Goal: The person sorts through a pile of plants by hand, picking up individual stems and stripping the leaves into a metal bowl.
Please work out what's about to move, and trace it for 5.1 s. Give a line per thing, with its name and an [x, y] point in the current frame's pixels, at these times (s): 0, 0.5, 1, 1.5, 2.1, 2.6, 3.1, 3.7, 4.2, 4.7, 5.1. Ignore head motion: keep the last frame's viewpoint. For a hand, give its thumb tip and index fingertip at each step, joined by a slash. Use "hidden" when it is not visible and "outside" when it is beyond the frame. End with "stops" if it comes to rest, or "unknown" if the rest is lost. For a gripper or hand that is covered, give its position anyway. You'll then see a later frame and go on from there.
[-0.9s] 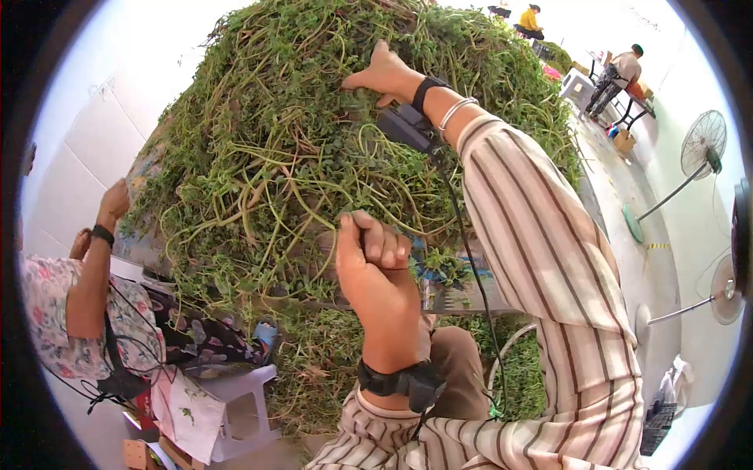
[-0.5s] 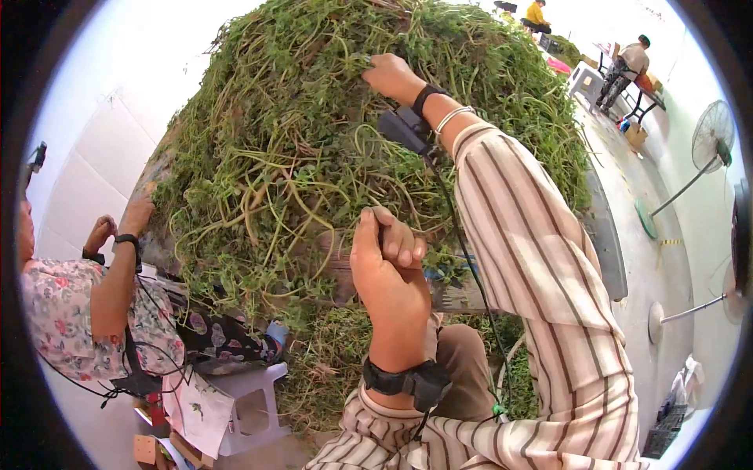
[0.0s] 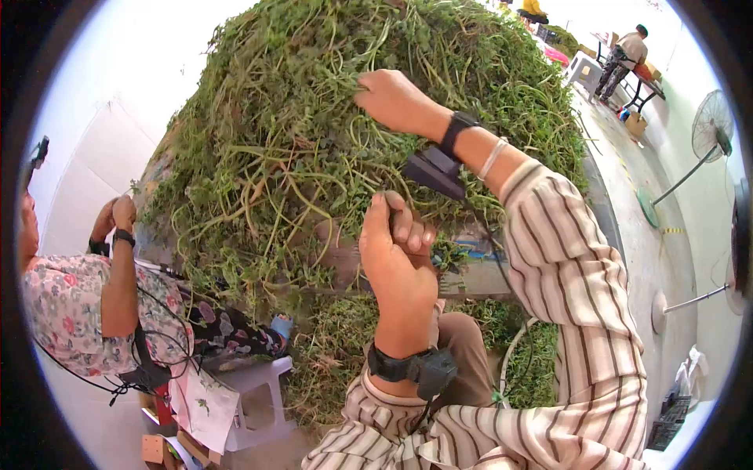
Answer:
bunch of long leafy green stems: [344, 82] [354, 85] [461, 127] [535, 189] [516, 184] stops
branched pale green stem: hidden hidden hidden hidden hidden [486, 106] [635, 72] [510, 163] [512, 187] [541, 178] [511, 199]
left hand: [374, 197]/[393, 205] [367, 200]/[388, 211] [402, 198]/[424, 209] [458, 202]/[477, 214] [460, 199]/[478, 211] unknown
right hand: [354, 96]/[369, 92] [390, 101]/[401, 103] [518, 165]/[522, 160] [589, 231]/[590, 211] [554, 173]/[551, 165] [506, 134]/[506, 131] [658, 56]/[646, 51] [523, 189]/[515, 181] [526, 219]/[525, 207] [547, 213]/[543, 204] [527, 226]/[521, 206]

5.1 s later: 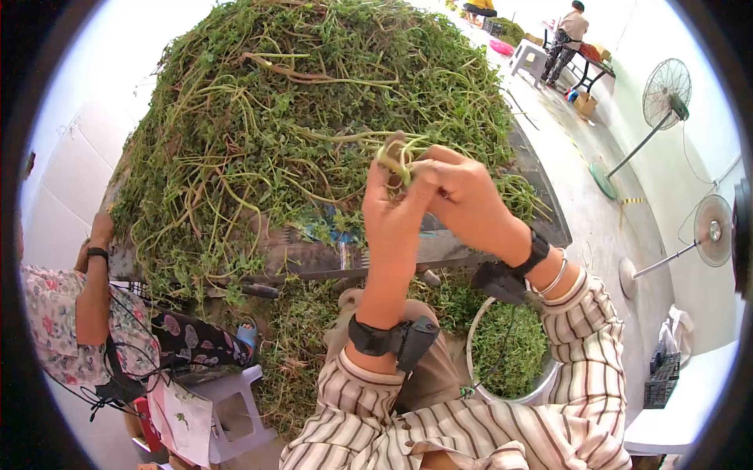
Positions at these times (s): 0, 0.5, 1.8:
branched pale green stem: [399, 164] [380, 180] [373, 179]
left hand: [424, 165]/[396, 135] [356, 166]/[372, 152] [341, 171]/[352, 160]
right hand: [421, 187]/[412, 169] [429, 148]/[418, 121] [509, 166]/[505, 159]

